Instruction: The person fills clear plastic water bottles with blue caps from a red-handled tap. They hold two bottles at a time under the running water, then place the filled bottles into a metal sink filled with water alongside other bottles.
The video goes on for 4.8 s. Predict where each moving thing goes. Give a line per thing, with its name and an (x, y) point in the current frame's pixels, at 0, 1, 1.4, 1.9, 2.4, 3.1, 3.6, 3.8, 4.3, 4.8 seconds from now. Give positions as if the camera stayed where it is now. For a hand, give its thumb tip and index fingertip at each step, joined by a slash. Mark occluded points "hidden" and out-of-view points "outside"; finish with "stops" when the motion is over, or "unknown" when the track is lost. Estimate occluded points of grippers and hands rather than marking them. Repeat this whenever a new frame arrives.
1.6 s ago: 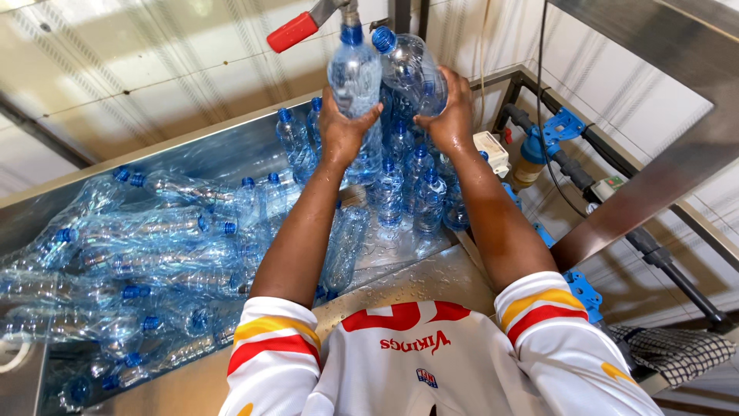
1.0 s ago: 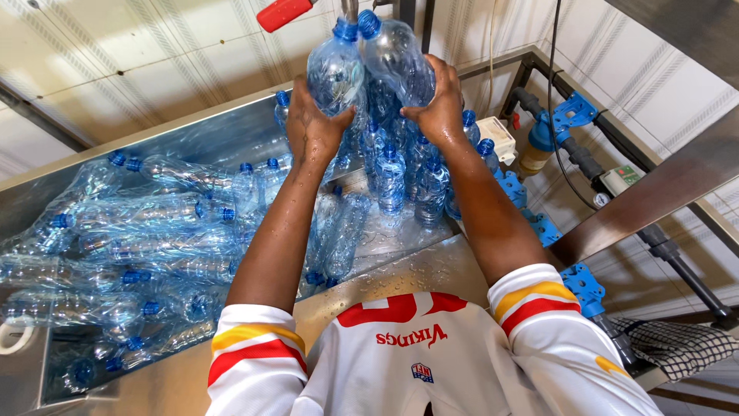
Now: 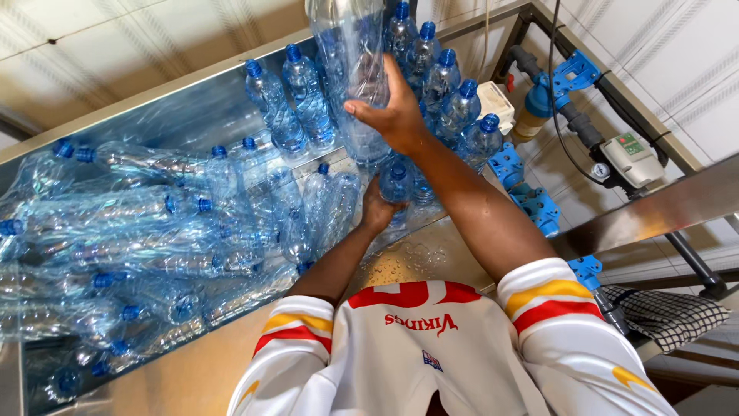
clear plastic bottle with blue neck: (356, 75) (350, 68) (348, 65) (337, 67) (333, 47) (336, 53) stops
clear plastic bottle with blue neck: (339, 208) (341, 198) (325, 180) (263, 168) (400, 115) (406, 51) (403, 54) stops
left hand: (423, 197)/(393, 160) (350, 214)/(325, 188) (349, 200)/(307, 178) (314, 210)/(344, 189) (385, 69)/(262, 8) (377, 55)/(312, 24) (376, 51)/(317, 27) (374, 51)/(323, 32) (373, 54)/(324, 29) (375, 54)/(318, 21)
right hand: (339, 101)/(363, 47) (332, 100)/(367, 40) (328, 119)/(354, 47) (350, 153)/(354, 78) (404, 141)/(361, 96) (382, 108)/(433, 37) (369, 119)/(419, 49) (367, 119)/(408, 51) (371, 116)/(407, 52) (371, 118)/(424, 52)

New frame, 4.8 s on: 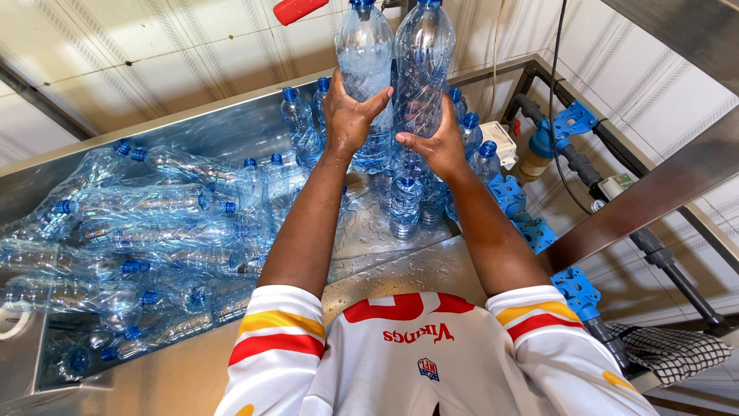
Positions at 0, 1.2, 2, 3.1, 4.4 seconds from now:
clear plastic bottle with blue neck: (366, 83) (365, 79) (351, 93) (351, 92) (355, 162)
clear plastic bottle with blue neck: (421, 79) (424, 67) (413, 66) (411, 67) (385, 99)
left hand: (400, 81)/(357, 55) (400, 81)/(352, 61) (381, 106)/(330, 82) (369, 125)/(327, 93) (375, 166)/(336, 142)
right hand: (393, 135)/(442, 86) (395, 123)/(441, 66) (414, 118)/(439, 49) (410, 123)/(436, 60) (369, 137)/(407, 86)

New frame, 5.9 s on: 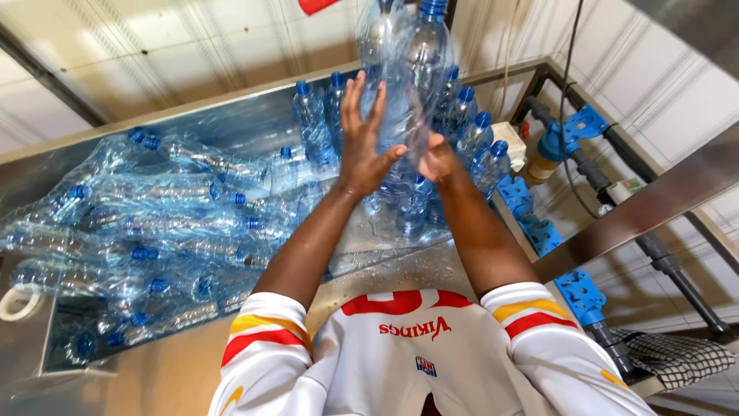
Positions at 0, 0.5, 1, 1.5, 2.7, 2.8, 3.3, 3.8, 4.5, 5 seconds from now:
clear plastic bottle with blue neck: (381, 75) (379, 74) (384, 73) (382, 74) (380, 73) (380, 72) (381, 74) (379, 73) (352, 79) (344, 114)
clear plastic bottle with blue neck: (420, 87) (431, 81) (436, 73) (436, 73) (433, 72) (433, 71) (433, 73) (432, 61) (410, 68) (393, 72)
left hand: (413, 146)/(385, 79) (414, 73)/(344, 26) (410, 64)/(386, 50) (408, 64)/(386, 51) (404, 63)/(384, 50) (405, 63)/(386, 49) (412, 63)/(376, 40) (412, 67)/(386, 41) (377, 100)/(331, 69) (372, 133)/(317, 112)
right hand: (444, 119)/(393, 89) (443, 110)/(400, 92) (421, 123)/(446, 79) (414, 131)/(448, 82) (406, 130)/(437, 85) (406, 131)/(437, 85) (405, 132)/(437, 87) (420, 117)/(459, 53) (411, 122)/(438, 58) (379, 128)/(417, 67)

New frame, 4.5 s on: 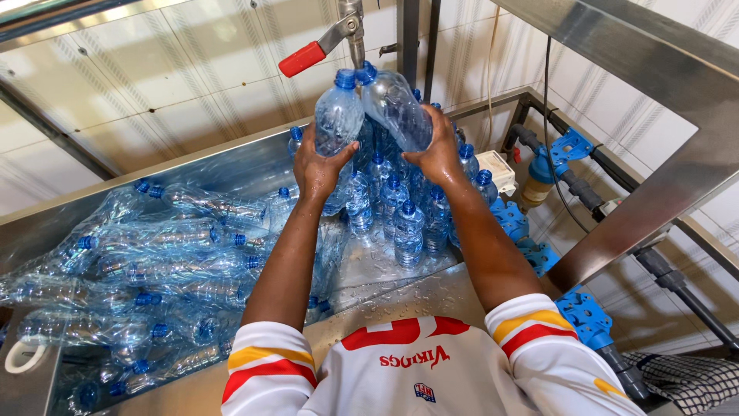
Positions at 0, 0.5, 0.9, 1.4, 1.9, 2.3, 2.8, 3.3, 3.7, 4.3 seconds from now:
clear plastic bottle with blue neck: (338, 127) (335, 157) (351, 199) (369, 212) (369, 227) stops
clear plastic bottle with blue neck: (396, 110) (380, 114) (374, 125) (378, 127) (374, 133) (373, 124) (361, 110) (365, 123) (370, 142) (365, 138)
clear plastic bottle with blue neck: (281, 214) (281, 214) (281, 214) (281, 214) (281, 212) (277, 175) (396, 150) (401, 205) (435, 270) (452, 200)
left hand: (364, 143)/(320, 118) (363, 172)/(311, 157) (377, 211)/(341, 194) (392, 220)/(351, 192) (301, 222)/(258, 200) (305, 197)/(273, 182) (402, 169)/(336, 116) (391, 124)/(364, 95) (390, 118)/(358, 88) (387, 118)/(347, 93)
right hand: (399, 159)/(419, 101) (368, 168)/(400, 110) (361, 182)/(388, 128) (360, 173)/(385, 128) (355, 167)/(383, 124) (355, 175)/(382, 130) (410, 168)/(379, 171) (403, 235)/(403, 195) (434, 286)/(445, 243) (456, 237)/(443, 199)

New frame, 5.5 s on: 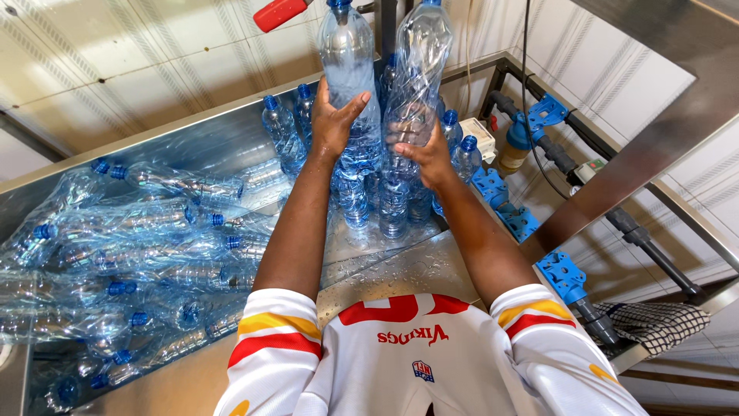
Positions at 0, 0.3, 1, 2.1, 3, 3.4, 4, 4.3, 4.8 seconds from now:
clear plastic bottle with blue neck: (351, 87) (349, 86) (352, 85) (352, 82) (332, 80) (316, 136) (361, 208) (366, 208) (356, 204)
clear plastic bottle with blue neck: (413, 87) (416, 75) (403, 82) (404, 74) (390, 81) (362, 83) (365, 111) (364, 105) (355, 94)
left hand: (377, 83)/(348, 57) (377, 81)/(347, 52) (377, 83)/(344, 55) (385, 88)/(346, 59) (355, 110)/(301, 74) (340, 169)/(290, 151) (392, 214)/(348, 196) (384, 232)/(351, 193) (357, 132)/(337, 112)
right hand: (387, 145)/(408, 101) (386, 141)/(422, 83) (378, 144)/(419, 82) (391, 132)/(429, 73) (396, 133)/(418, 74) (351, 144)/(385, 78) (346, 160)/(372, 100) (347, 157)/(360, 106) (349, 132)/(361, 94)

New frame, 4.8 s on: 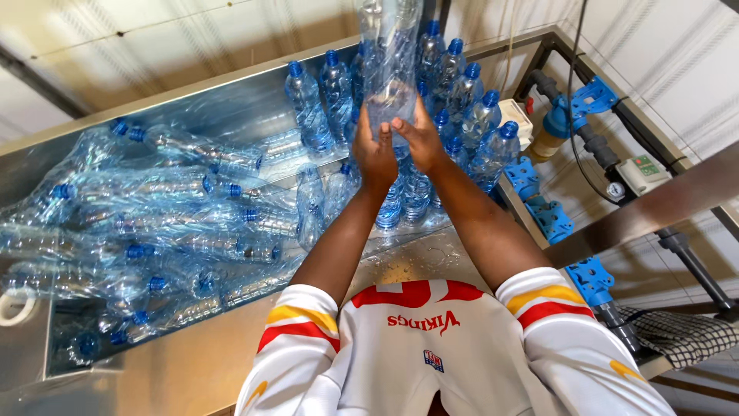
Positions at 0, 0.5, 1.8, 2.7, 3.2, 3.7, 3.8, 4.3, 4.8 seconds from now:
clear plastic bottle with blue neck: (390, 64) (388, 68) (386, 67) (387, 88) (381, 84) (386, 90) (386, 92) (381, 87) (384, 66)
clear plastic bottle with blue neck: hidden hidden hidden hidden hidden (368, 241) (396, 235) (424, 215) (441, 69)
left hand: (388, 107)/(367, 83) (381, 114)/(376, 95) (410, 94)/(382, 105) (426, 67)/(359, 27) (415, 63)/(351, 22) (422, 62)/(376, 24) (423, 63)/(374, 23) (416, 60)/(350, 24) (418, 61)/(360, 26)
right hand: (380, 107)/(396, 64) (382, 111)/(387, 72) (399, 104)/(403, 71) (386, 149)/(404, 114) (299, 224)/(282, 214) (364, 271)/(358, 222) (390, 265)/(391, 216) (404, 246)/(431, 206) (443, 98)/(464, 54)

